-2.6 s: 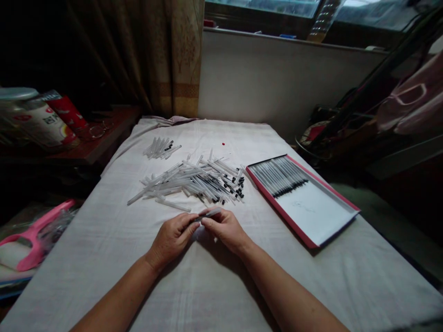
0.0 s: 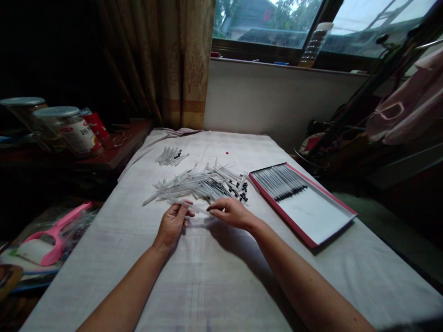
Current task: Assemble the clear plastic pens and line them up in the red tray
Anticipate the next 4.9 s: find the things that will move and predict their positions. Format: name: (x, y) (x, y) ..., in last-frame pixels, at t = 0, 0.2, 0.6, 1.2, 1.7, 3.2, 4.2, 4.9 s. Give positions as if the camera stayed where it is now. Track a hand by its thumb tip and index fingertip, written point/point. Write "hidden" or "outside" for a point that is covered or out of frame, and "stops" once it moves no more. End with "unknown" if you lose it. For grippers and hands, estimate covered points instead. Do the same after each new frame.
clear plastic pen barrel: (194, 207) (184, 210) (185, 209) (190, 208) (201, 212) (195, 212) (207, 216) (208, 218)
black ink refill: hidden hidden (221, 174) (229, 170) (221, 195) hidden hidden hidden
black pen end plug: hidden hidden hidden hidden hidden (242, 197) (217, 216) (216, 218)
left hand: (190, 203)/(191, 204) (185, 201)/(187, 205) (189, 202)/(190, 204) (195, 210)/(195, 202) (199, 218)/(202, 210) (196, 215)/(199, 208) (201, 221)/(206, 214) (202, 222)/(207, 216)
right hand: (212, 210)/(207, 211) (225, 187)/(223, 188) (227, 180)/(227, 179) (229, 179)/(226, 182) (212, 202)/(213, 201) (243, 200)/(241, 197) (218, 217)/(217, 216) (216, 217)/(218, 222)

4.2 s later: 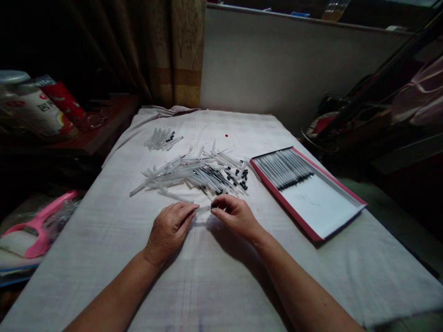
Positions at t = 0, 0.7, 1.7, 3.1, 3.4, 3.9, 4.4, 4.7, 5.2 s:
clear plastic pen barrel: (201, 209) (201, 211) (202, 211) (201, 212) (195, 196) (172, 205) (181, 199) (185, 203) (188, 201)
left hand: (194, 215)/(199, 207) (195, 216)/(200, 209) (194, 216)/(200, 209) (192, 214)/(198, 207) (188, 203)/(189, 199) (176, 196)/(179, 198) (186, 202)/(185, 198) (190, 207)/(189, 201) (191, 208)/(191, 204)
right hand: (213, 210)/(212, 209) (211, 210)/(212, 215) (214, 212)/(212, 211) (211, 206)/(215, 221) (214, 201)/(213, 215) (206, 213)/(209, 222) (249, 187)/(245, 185) (246, 185)/(243, 182) (236, 177)/(236, 175)

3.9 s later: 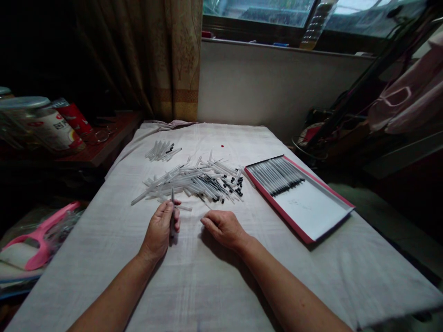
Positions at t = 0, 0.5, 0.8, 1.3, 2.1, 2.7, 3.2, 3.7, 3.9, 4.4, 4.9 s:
clear plastic pen barrel: (172, 210) (179, 206) (183, 210) (185, 208) (195, 216) (198, 219) (198, 218) (201, 218) (202, 218) (204, 224) (205, 224)
clear pen cap: hidden hidden hidden hidden (226, 206) (222, 213) (222, 210) (219, 211) (217, 214) (212, 224) (212, 224)
left hand: (176, 201)/(179, 204) (185, 207)/(184, 204) (189, 212)/(188, 207) (190, 213)/(190, 211) (195, 222)/(199, 214) (197, 225)/(202, 218) (197, 225)/(202, 218) (198, 227)/(204, 219) (199, 228)/(204, 220) (201, 230)/(204, 226) (201, 229)/(205, 226)
right hand: (204, 218)/(207, 227) (245, 193)/(241, 192) (242, 191)/(239, 188) (232, 184)/(232, 182) (226, 208)/(223, 204) (221, 219)/(224, 213) (221, 212)/(222, 208) (219, 212)/(223, 210) (215, 215)/(218, 212) (216, 224)/(209, 223) (214, 224)/(207, 224)

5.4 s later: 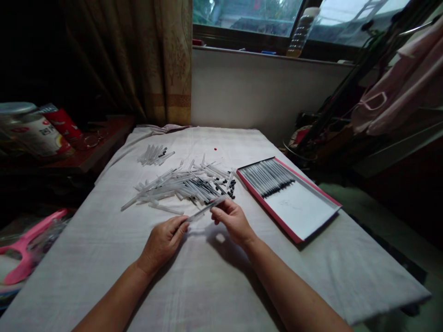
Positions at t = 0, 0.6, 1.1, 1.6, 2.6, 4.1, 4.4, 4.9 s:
clear plastic pen barrel: (203, 210) (275, 165) (277, 167) (279, 171) stops
clear pen cap: (219, 200) (269, 158) hidden hidden hidden hidden hidden hidden
clear plastic pen barrel: hidden hidden hidden (229, 177) (170, 213) (185, 217) (183, 216) (170, 215)
left hand: (186, 224)/(190, 220) (187, 222)/(190, 217) (187, 222)/(190, 218) (186, 219)/(190, 217) (166, 206)/(173, 209) (185, 222)/(188, 215) (185, 223)/(186, 215) (173, 212)/(173, 211)
right hand: (209, 210)/(208, 206) (274, 165)/(274, 164) (272, 169)/(273, 169) (232, 168)/(231, 169) (191, 209)/(189, 209) (207, 198)/(211, 198) (206, 204)/(205, 195) (226, 192)/(216, 199)

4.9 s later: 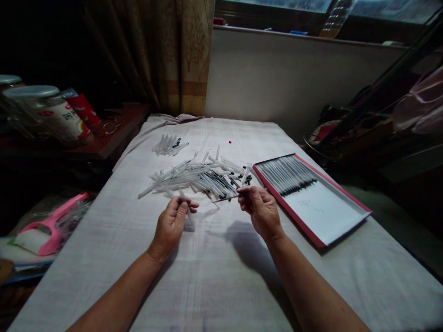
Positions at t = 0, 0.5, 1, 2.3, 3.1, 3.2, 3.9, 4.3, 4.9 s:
clear plastic pen barrel: (187, 207) (180, 204) (183, 205) (197, 208) (210, 216) stops
black ink refill: (233, 188) (210, 214) (203, 211) hidden hidden hidden hidden hidden hidden
black pen end plug: hidden hidden hidden (245, 187) (220, 211) (220, 211) (220, 218) stops
left hand: (190, 203)/(189, 202) (177, 201)/(177, 201) (179, 203)/(181, 202) (197, 216)/(200, 205) (203, 225)/(211, 212) (204, 225)/(212, 213) stops
right hand: (249, 188)/(236, 193) (230, 210)/(221, 214) (216, 217)/(206, 211) (245, 189)/(244, 188) (223, 214)/(219, 211) (222, 214)/(218, 211) (221, 217)/(220, 222) (221, 218)/(219, 218) (221, 219)/(218, 216)

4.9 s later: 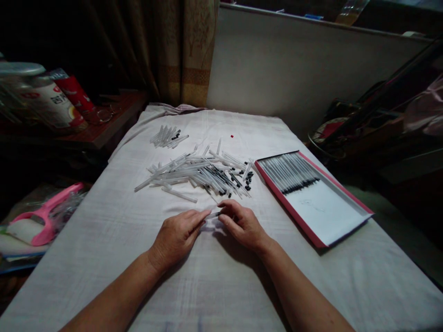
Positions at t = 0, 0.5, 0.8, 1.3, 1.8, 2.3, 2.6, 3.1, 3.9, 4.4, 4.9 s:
clear plastic pen barrel: (211, 215) (211, 214) (211, 217) (189, 197) (138, 193) (151, 189) (152, 186) (193, 205) (204, 212) (206, 214) (215, 198)
black pen end plug: (220, 214) (220, 212) (218, 216) (214, 205) (148, 217) hidden hidden hidden hidden hidden hidden
clear pen cap: hidden hidden hidden hidden hidden (167, 187) (183, 190) (214, 198) (213, 212) (212, 214) (233, 190)
left hand: (203, 224)/(213, 212) (202, 224)/(213, 212) (203, 225)/(213, 213) (189, 201)/(194, 198) (134, 180)/(145, 184) (153, 184)/(156, 183) (152, 183)/(155, 180) (194, 210)/(198, 203) (197, 219)/(204, 211) (200, 222)/(208, 214) (196, 210)/(199, 205)
right hand: (221, 216)/(218, 213) (221, 217)/(218, 215) (220, 215)/(219, 220) (214, 204)/(215, 206) (165, 185)/(172, 187) (171, 189)/(174, 187) (169, 187)/(169, 185) (218, 206)/(212, 197) (215, 213)/(208, 210) (214, 215)/(207, 215) (224, 198)/(222, 193)

